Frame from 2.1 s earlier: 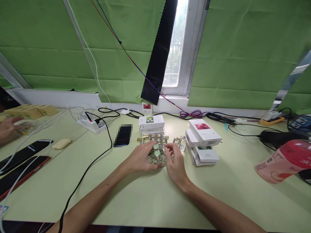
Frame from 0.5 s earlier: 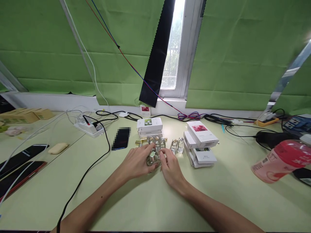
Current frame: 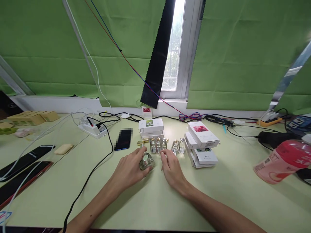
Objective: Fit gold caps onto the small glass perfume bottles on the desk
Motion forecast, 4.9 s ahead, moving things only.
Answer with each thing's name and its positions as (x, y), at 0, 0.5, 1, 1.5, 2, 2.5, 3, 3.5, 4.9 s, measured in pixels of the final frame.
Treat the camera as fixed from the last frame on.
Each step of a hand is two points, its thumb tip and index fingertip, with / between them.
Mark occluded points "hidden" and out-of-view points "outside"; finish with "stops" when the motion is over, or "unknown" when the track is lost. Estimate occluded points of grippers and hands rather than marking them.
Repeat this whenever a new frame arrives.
bunch of small glass perfume bottles: (146, 161) (134, 161) (130, 154) (132, 151) stops
left hand: (149, 164)/(147, 153) (138, 162)/(134, 152) (134, 154)/(128, 147) (136, 151)/(130, 144) (138, 149)/(132, 142) (141, 149)/(130, 133) (145, 143)/(133, 127) (162, 142)/(156, 131) (162, 145)/(156, 134)
right hand: (164, 153)/(158, 156) (163, 154)/(159, 157) (163, 154)/(159, 156) (163, 155)/(158, 157) (162, 155)/(158, 158) (161, 155)/(161, 164) (160, 156)/(163, 165) (163, 155)/(162, 161) (169, 152)/(166, 143)

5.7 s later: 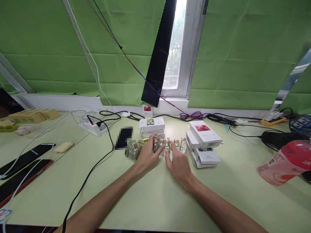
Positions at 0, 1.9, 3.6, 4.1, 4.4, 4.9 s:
left hand: (163, 146)/(158, 134) (153, 136)/(156, 137) stops

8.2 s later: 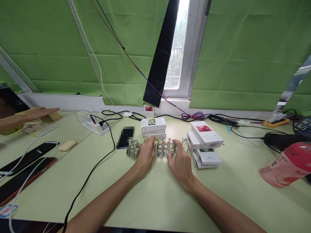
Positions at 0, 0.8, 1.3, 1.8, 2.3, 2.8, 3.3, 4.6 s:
left hand: (154, 145)/(159, 139) (163, 149)/(167, 145) (165, 150)/(168, 146) (165, 149)/(167, 145) stops
right hand: (172, 151)/(172, 140) (172, 151)/(171, 142) (171, 152)/(169, 143) (170, 152)/(169, 144) (170, 152)/(168, 145) (170, 153)/(165, 145) stops

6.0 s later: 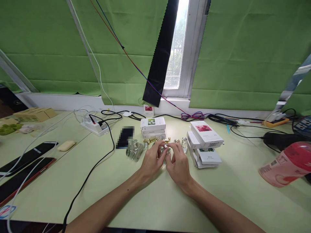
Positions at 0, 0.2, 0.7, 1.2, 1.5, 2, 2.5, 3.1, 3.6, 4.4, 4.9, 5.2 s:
left hand: (166, 150)/(166, 143) (166, 150)/(166, 143) (166, 150)/(166, 144) (166, 150)/(166, 144) (166, 150)/(166, 143) (166, 151)/(166, 143) (165, 152)/(166, 141) (166, 151)/(167, 142) (166, 156)/(169, 145) (167, 156)/(170, 146) (166, 155)/(171, 146) (167, 155)/(171, 148)
right hand: (170, 153)/(165, 146) (170, 153)/(165, 146) (171, 153)/(165, 146) (170, 150)/(165, 144) (170, 149)/(164, 144) stops

